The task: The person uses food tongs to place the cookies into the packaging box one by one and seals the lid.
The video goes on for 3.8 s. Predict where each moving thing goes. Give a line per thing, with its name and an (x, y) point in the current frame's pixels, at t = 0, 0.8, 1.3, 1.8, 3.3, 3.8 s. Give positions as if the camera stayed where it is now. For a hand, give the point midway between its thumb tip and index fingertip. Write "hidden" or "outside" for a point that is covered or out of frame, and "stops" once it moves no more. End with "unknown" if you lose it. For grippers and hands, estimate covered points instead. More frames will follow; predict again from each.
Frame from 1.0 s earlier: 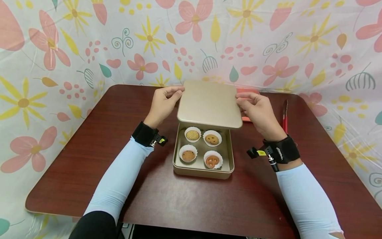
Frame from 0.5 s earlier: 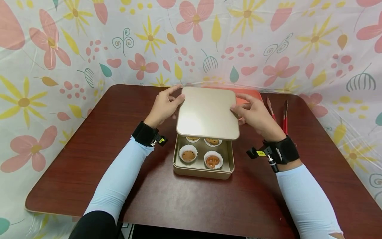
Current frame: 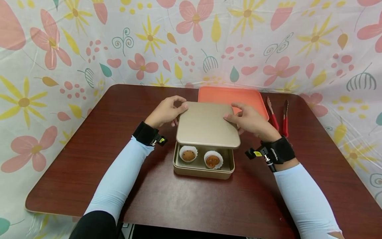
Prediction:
gold square tin lid: (208, 125) (206, 139) (205, 142) (205, 144) stops
left hand: (193, 104) (192, 117) (192, 120) stops
right hand: (232, 109) (226, 128) (226, 131) (227, 134) stops

